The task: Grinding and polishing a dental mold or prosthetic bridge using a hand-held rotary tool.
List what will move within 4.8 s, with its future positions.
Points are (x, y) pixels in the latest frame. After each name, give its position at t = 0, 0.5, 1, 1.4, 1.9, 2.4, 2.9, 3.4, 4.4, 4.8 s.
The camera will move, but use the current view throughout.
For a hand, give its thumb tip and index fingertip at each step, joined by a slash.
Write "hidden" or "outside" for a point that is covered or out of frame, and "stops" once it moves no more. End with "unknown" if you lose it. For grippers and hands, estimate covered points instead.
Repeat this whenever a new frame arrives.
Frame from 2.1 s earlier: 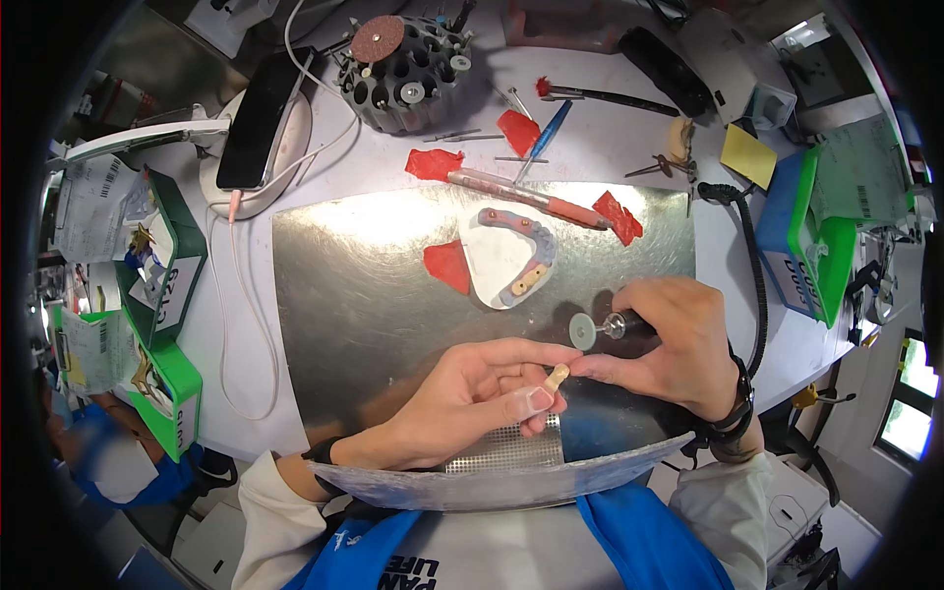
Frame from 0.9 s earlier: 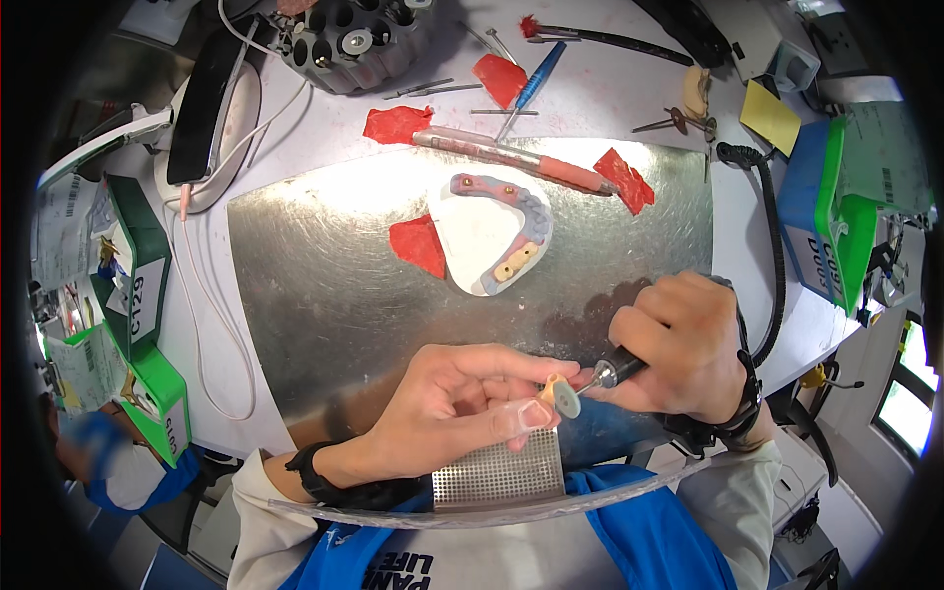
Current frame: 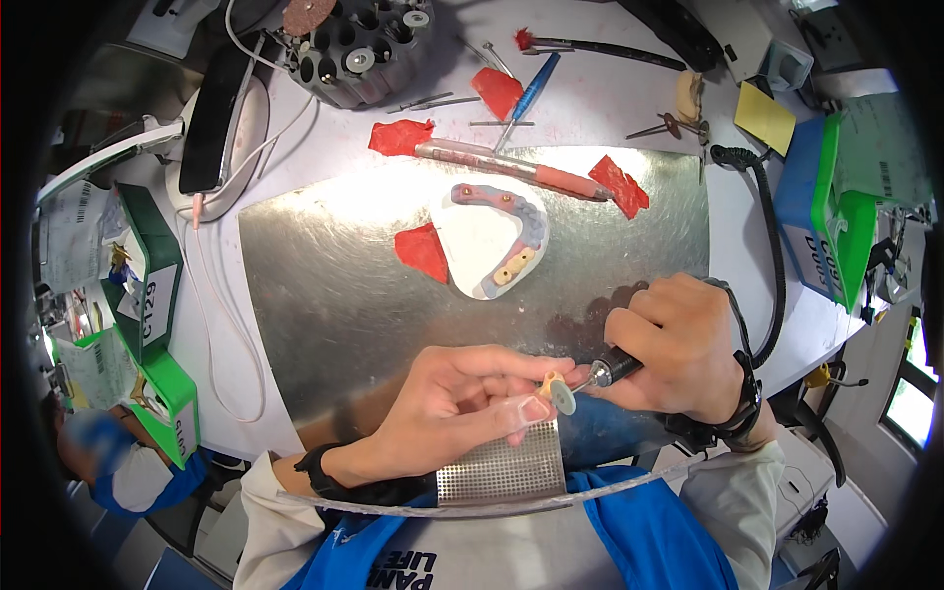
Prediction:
small ivory dental bridge: (549, 386) (547, 346) (550, 341) (553, 336) (556, 330) (554, 372) stops
black rotary handpiece with grinding disc: (619, 363) (611, 324) (610, 278) (623, 291) (646, 298) (626, 335) (627, 336) (625, 350) (629, 341) (629, 343)
left hand: (536, 406)/(561, 359) (542, 364)/(561, 329) (548, 341)/(571, 309) (566, 323)/(574, 295) (550, 347)/(568, 312) (546, 391)/(567, 358) (540, 391)/(572, 356) stops
right hand: (581, 379)/(627, 334) (577, 348)/(624, 322) (586, 311)/(610, 275) (588, 322)/(626, 280) (618, 312)/(642, 288) (576, 365)/(637, 325) (580, 364)/(639, 328) stops

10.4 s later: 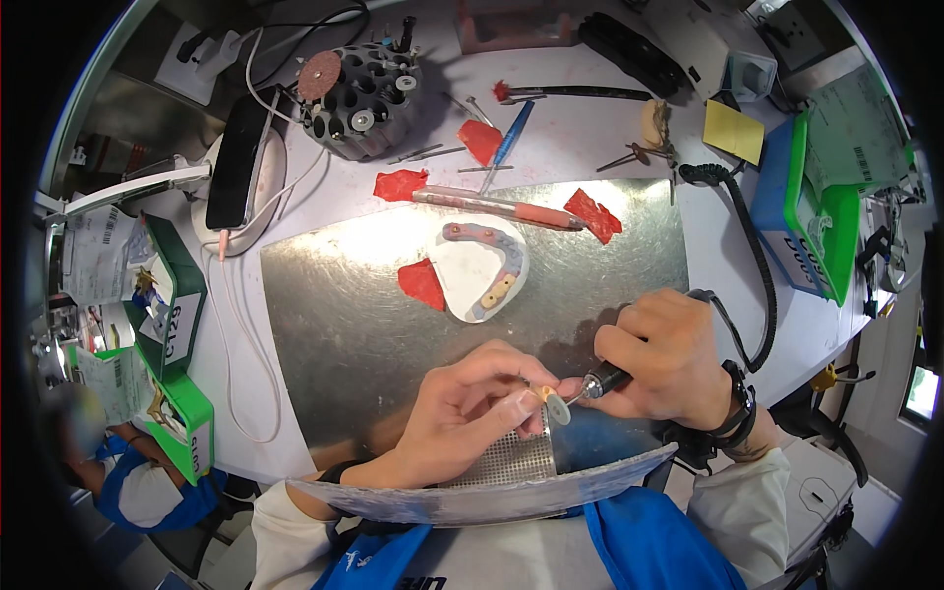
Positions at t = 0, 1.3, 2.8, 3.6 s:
black rotary handpiece with grinding disc: (611, 376) (620, 353) (612, 366) (622, 355)
left hand: (531, 395)/(548, 384) (536, 413)/(551, 370) (542, 410)/(554, 377) (531, 417)/(552, 368)

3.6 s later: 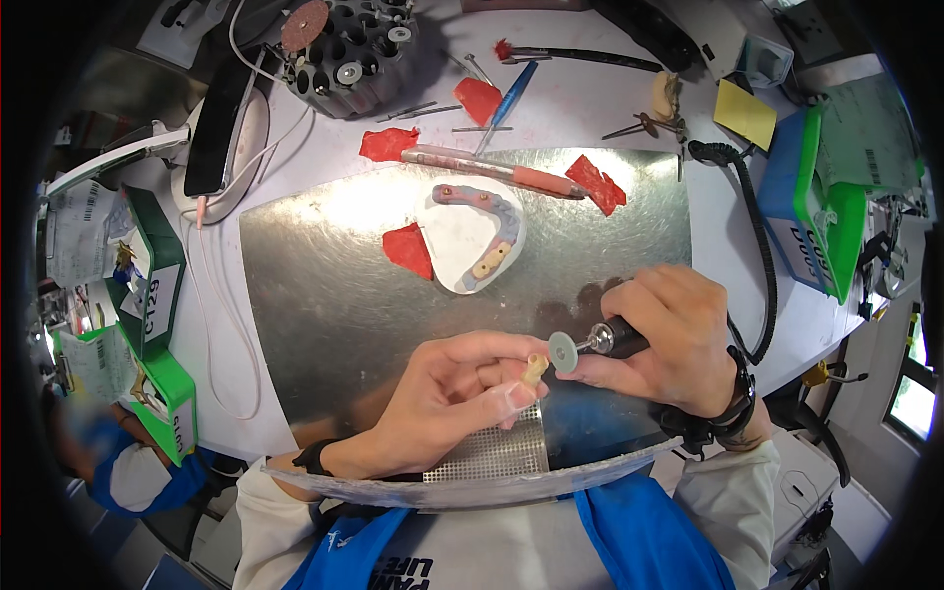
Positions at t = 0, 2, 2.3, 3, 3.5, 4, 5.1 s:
small ivory dental bridge: (534, 370) (541, 379) (536, 377) (540, 370) (535, 350) (526, 342) (524, 339)
black rotary handpiece with grinding disc: (622, 336) (617, 353) (617, 349) (634, 356) (632, 346) (613, 311) (610, 313)
left hand: (524, 399)/(548, 347) (530, 398)/(555, 349) (525, 395)/(553, 354) (526, 388)/(554, 353) (536, 385)/(536, 335) (513, 358)/(519, 321) (508, 351)/(509, 316)
right hand: (564, 368)/(620, 317) (571, 365)/(623, 332) (572, 366)/(624, 331) (582, 374)/(618, 341) (585, 372)/(574, 335) (564, 359)/(606, 306) (560, 353)/(620, 315)

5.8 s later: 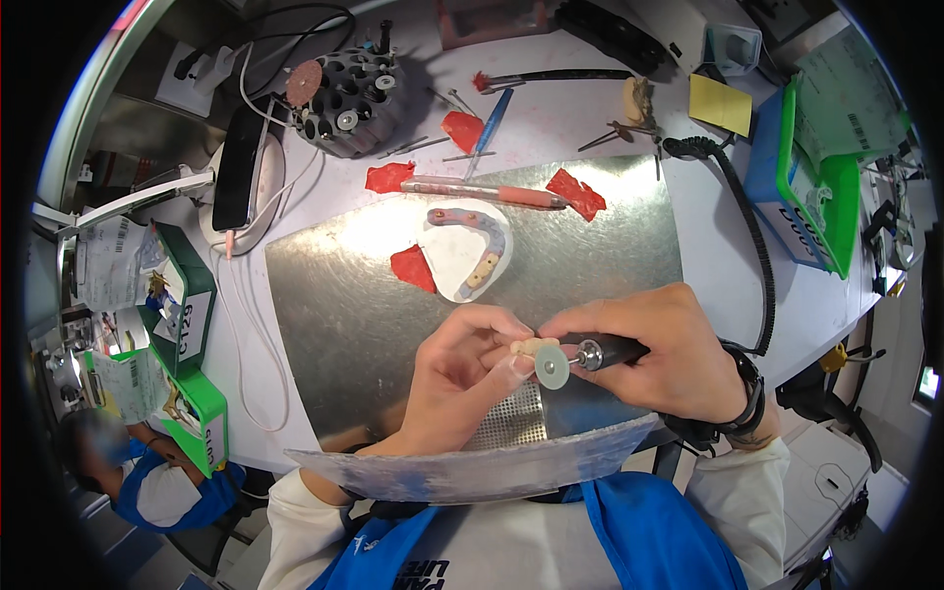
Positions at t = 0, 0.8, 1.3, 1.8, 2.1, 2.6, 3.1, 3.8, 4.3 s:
small ivory dental bridge: (527, 348) (543, 377) (544, 388) (543, 383) (543, 385) (544, 384) (544, 383) stops
black rotary handpiece with grinding disc: (615, 350) (623, 335) (620, 359) (612, 363) (624, 352) (624, 353) (624, 353) (635, 344) (645, 308)
left hand: (520, 365)/(518, 328) (527, 396)/(557, 360) (525, 401)/(560, 378) (521, 396)/(558, 370) (522, 399)/(555, 373) (520, 396)/(556, 368) (521, 406)/(556, 362) (521, 405)/(554, 364) (535, 392)/(538, 355)
right hand: (573, 362)/(567, 328) (574, 372)/(618, 313) (574, 395)/(627, 331) (569, 387)/(627, 339) (575, 381)/(632, 333) unknown

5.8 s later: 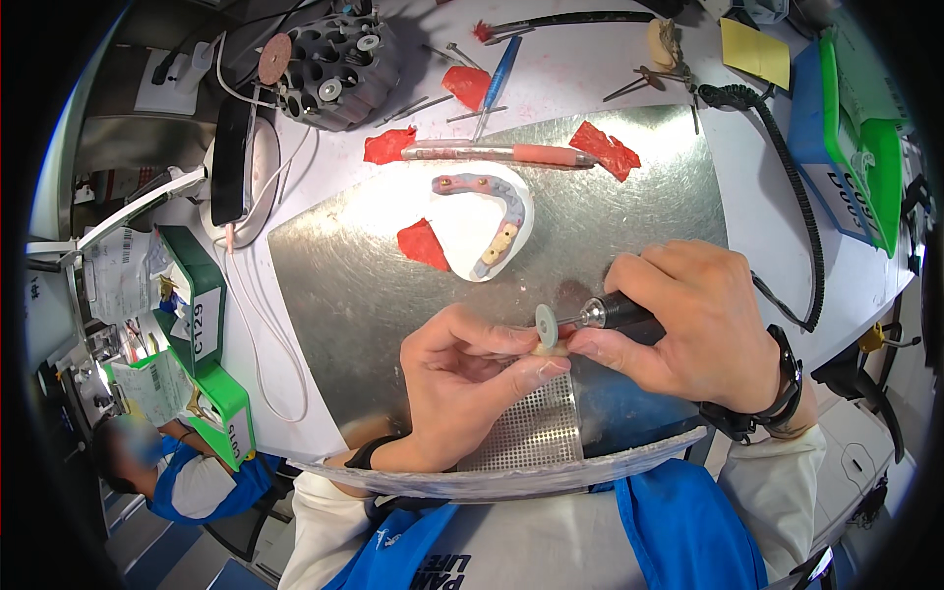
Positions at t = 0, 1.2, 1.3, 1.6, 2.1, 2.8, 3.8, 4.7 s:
small ivory dental bridge: (550, 351) (560, 349) (565, 348) (574, 355) (564, 354) (561, 353) (568, 354) (551, 349)
black rotary handpiece with grinding disc: (624, 314) (682, 317) (681, 323) (653, 327) (651, 323) (647, 329) (662, 364) (647, 325)
left hand: (543, 367)/(514, 349) (543, 373)/(545, 323) (547, 374)/(557, 315) (557, 378)/(568, 337) (549, 370)/(558, 344) (549, 371)/(557, 342) (556, 384)/(555, 347) (534, 364)/(529, 349)
right hand: (582, 349)/(634, 303) (624, 352)/(648, 314) (616, 353)/(630, 316) (595, 375)/(610, 329) (592, 370)/(663, 311) (592, 372)/(659, 312) (607, 380)/(597, 334) (603, 345)/(653, 306)

